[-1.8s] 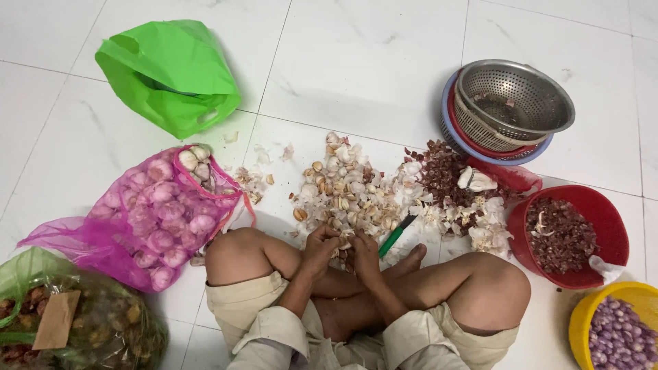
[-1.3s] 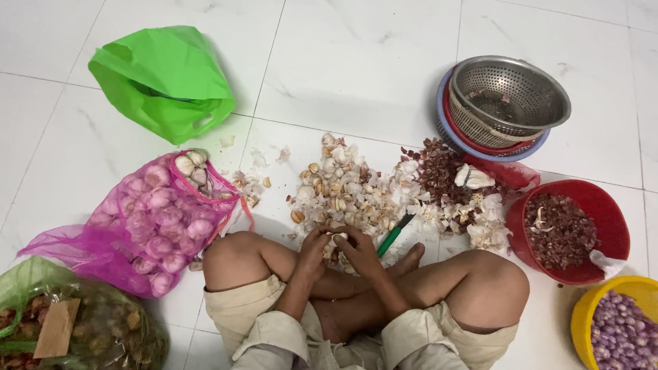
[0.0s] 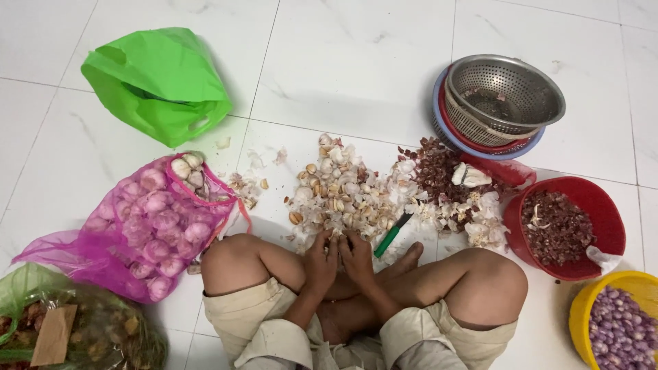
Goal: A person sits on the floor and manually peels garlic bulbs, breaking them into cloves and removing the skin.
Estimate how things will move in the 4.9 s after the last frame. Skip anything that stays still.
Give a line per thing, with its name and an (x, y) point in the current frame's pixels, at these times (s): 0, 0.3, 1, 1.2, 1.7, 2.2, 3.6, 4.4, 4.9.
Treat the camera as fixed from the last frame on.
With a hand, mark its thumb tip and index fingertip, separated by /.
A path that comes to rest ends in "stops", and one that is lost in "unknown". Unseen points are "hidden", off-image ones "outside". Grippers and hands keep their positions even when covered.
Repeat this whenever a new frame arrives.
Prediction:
left hand: (333, 240)/(333, 232) (336, 242)/(337, 235) (330, 237)/(335, 237) (325, 232)/(327, 233) (340, 239)/(341, 241) (341, 228)/(343, 229) (336, 235)/(335, 226) (339, 243)/(343, 234) (334, 227)/(330, 213)
right hand: (344, 235)/(340, 237) (344, 234)/(340, 244) (354, 230)/(348, 249) (352, 230)/(341, 224) (349, 228)/(341, 238) (366, 220)/(364, 221) (364, 223)/(355, 226) (348, 234)/(337, 235) (366, 224)/(362, 222)

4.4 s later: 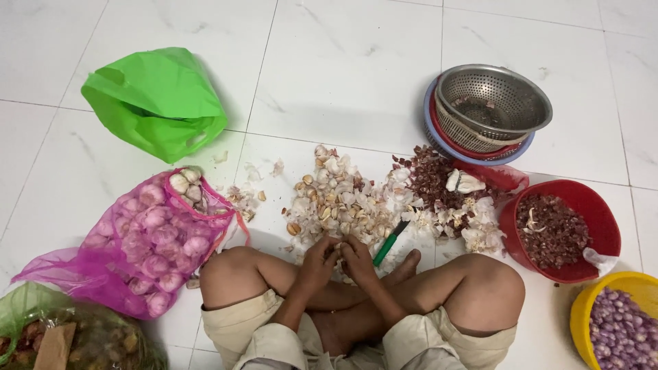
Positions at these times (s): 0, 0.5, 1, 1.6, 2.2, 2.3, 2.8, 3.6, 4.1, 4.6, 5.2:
green-handled knife: (390, 243) (390, 243) (390, 243) (390, 243) (390, 243) (390, 243) (393, 244) (376, 238) (334, 262) (321, 266) (319, 245)
garlic bulb: (179, 183) (179, 183) (171, 186) (195, 189) (325, 254) (327, 252) (321, 244) (311, 243) (309, 247) (312, 251) (315, 247)
left hand: (337, 250)/(340, 241) (331, 235)/(327, 222) (198, 190)/(195, 177) (191, 183)/(201, 191) (318, 244)/(329, 242) (321, 242)/(329, 239) (311, 235)/(320, 226) (300, 232)/(313, 227) (297, 232)/(312, 232) (303, 229)/(318, 241) (302, 221)/(315, 242)
right hand: (346, 242)/(335, 243) (363, 231)/(359, 229) (359, 228)/(360, 221) (350, 232)/(351, 227) (329, 263)/(330, 252) (331, 262)/(336, 254) (388, 225)/(409, 229) (375, 227)/(374, 226) (330, 267)/(329, 237) (319, 265)/(318, 237) (321, 248)/(321, 232)

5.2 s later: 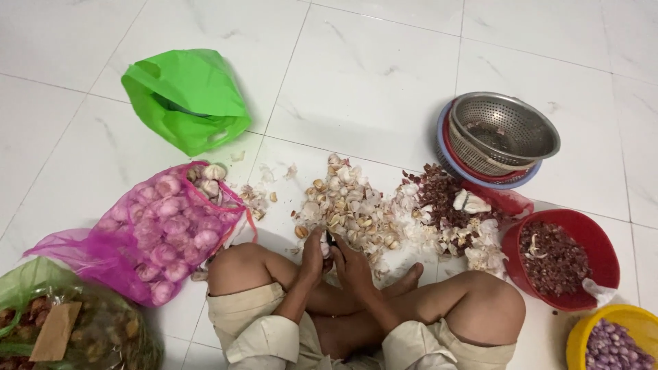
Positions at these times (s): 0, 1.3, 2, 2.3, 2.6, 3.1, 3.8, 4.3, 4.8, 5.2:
green-handled knife: (333, 243) (407, 247) stops
garlic bulb: (326, 246) (344, 246) (342, 249) (336, 245) (340, 248) (345, 246) (346, 251) (348, 249) stops
left hand: (315, 221)/(325, 242) (346, 246)/(340, 239) (339, 241)/(333, 240) (339, 240)/(339, 236) (339, 240)/(341, 240) (336, 236)/(343, 237) (340, 239)/(344, 244) (337, 239)/(344, 241) (338, 236)/(341, 231) (341, 237)/(345, 237)
right hand: (332, 247)/(333, 233) (359, 241)/(350, 235) (350, 240)/(346, 246) (378, 230)/(371, 236) (352, 237)/(342, 246) (360, 236)/(357, 228) (359, 235)/(348, 251) (364, 237)/(347, 243) (382, 229)/(367, 229) (352, 240)/(362, 239)

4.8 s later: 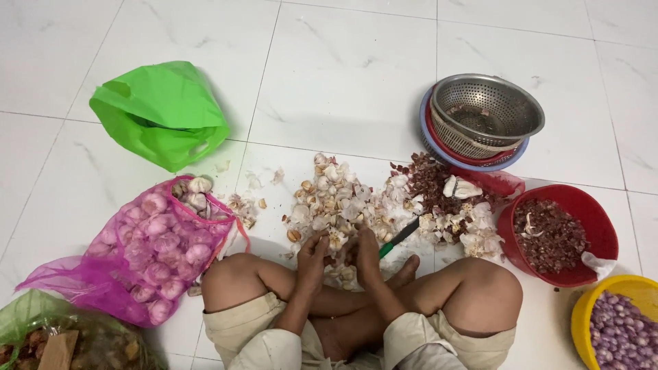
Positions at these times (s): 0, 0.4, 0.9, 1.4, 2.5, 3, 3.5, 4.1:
right hand: (367, 225)/(353, 227) (339, 239)/(351, 237) (347, 245)/(343, 237) (340, 240)/(340, 239) (358, 230)/(346, 234) (339, 236)/(335, 245) (332, 240)/(341, 265) (353, 233)/(351, 251)

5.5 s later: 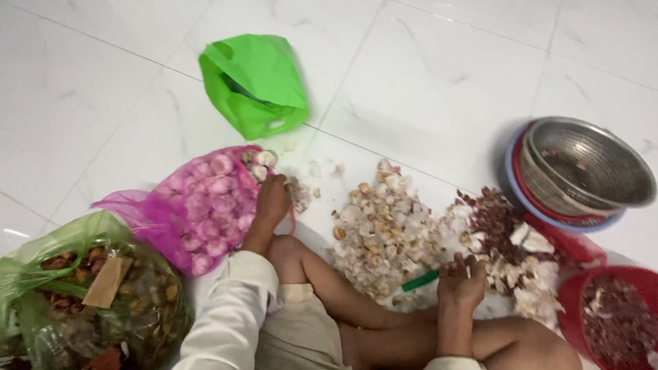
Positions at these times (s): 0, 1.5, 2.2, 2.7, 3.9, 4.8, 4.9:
green-handled knife: (428, 277) (450, 277) (380, 279) (382, 277) (446, 277) stops
garlic bulb: (265, 158) (364, 240) (369, 262) (368, 263) (360, 255) (379, 266) (378, 267)
left hand: (284, 191)/(283, 181) (352, 240)/(367, 226) (358, 245)/(374, 247) (357, 247)/(364, 258) (353, 238)/(357, 244) (383, 262)/(386, 259) (381, 262)/(383, 257)
right hand: (486, 265)/(472, 259) (438, 272)/(441, 263) (379, 292)/(384, 259) (373, 284)/(376, 255) (438, 259)/(452, 258) (397, 256)/(382, 265) (398, 253)/(384, 267)

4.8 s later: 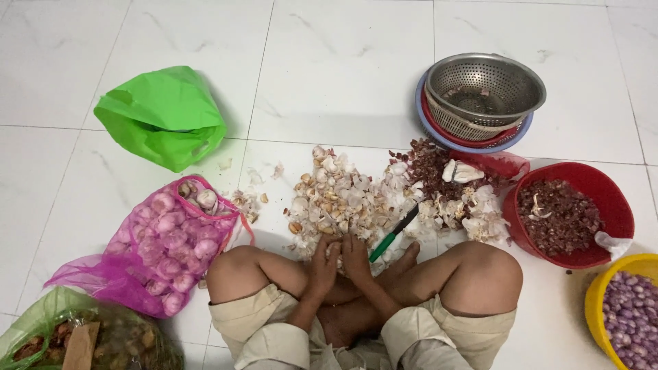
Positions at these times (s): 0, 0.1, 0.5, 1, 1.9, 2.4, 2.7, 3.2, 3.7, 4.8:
left hand: (336, 243)/(341, 240) (336, 244)/(338, 238) (315, 242)/(315, 231) (325, 240)/(326, 234) (327, 243)/(328, 244) (322, 241)/(324, 235) (331, 245)/(328, 239) (325, 242)/(326, 240) (324, 242)/(336, 245) (339, 245)/(333, 232)
right hand: (350, 233)/(341, 247) (351, 230)/(344, 247) (350, 230)/(337, 232) (330, 244)/(332, 246) (348, 233)/(341, 251) (335, 239)/(334, 244) (349, 234)/(342, 243) (335, 239)/(336, 245) (357, 238)/(345, 246) (346, 238)/(345, 233)

